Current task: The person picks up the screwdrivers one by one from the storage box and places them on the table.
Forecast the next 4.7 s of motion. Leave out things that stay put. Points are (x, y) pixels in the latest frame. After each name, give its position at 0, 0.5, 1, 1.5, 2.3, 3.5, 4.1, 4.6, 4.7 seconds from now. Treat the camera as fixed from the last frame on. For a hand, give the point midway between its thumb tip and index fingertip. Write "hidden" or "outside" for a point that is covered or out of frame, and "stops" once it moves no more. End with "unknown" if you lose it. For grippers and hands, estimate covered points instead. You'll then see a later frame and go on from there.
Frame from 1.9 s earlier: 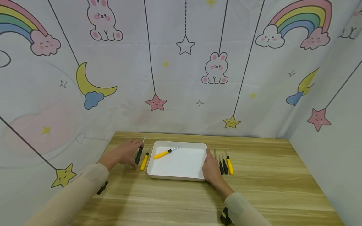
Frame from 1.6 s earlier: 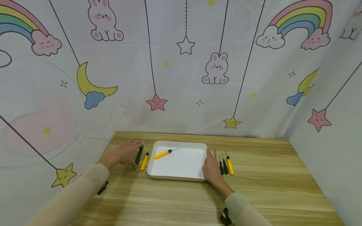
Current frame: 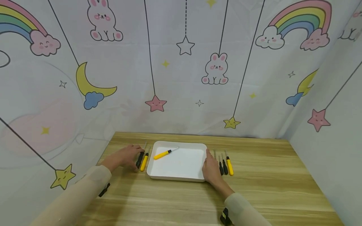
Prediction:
left hand: (140, 160) (140, 160) (140, 161) (139, 159) (141, 152) (146, 147) (151, 148) (155, 150) (156, 150)

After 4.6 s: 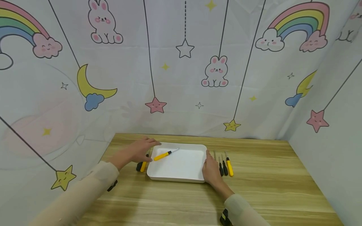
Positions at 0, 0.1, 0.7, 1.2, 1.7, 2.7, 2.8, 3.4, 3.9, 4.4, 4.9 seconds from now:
left hand: (155, 152) (155, 152) (159, 154) (159, 153) (161, 153) (163, 154) (163, 154) (162, 156) (162, 156) (162, 157) (162, 160)

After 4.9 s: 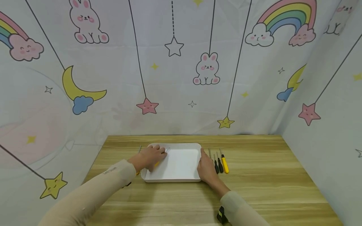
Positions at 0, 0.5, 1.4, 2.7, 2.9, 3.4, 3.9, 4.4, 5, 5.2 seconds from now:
yellow-handled screwdriver: (160, 159) (160, 160) (161, 157) (158, 151) (158, 150) (155, 149) (151, 148) (147, 148) (141, 147) (140, 147)
left hand: (156, 161) (156, 162) (159, 158) (157, 152) (156, 151) (153, 151) (150, 150) (146, 149) (141, 149) (139, 149)

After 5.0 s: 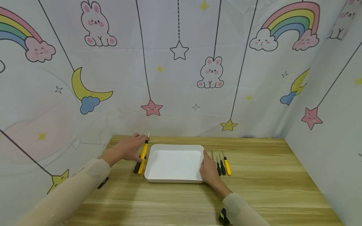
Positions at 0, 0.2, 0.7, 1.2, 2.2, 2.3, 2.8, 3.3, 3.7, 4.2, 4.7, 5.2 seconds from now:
yellow-handled screwdriver: (145, 148) (144, 147) (139, 149) (137, 151) (134, 157) (134, 158) (134, 160) stops
left hand: (145, 149) (143, 149) (139, 150) (137, 152) (133, 159) (132, 160) stops

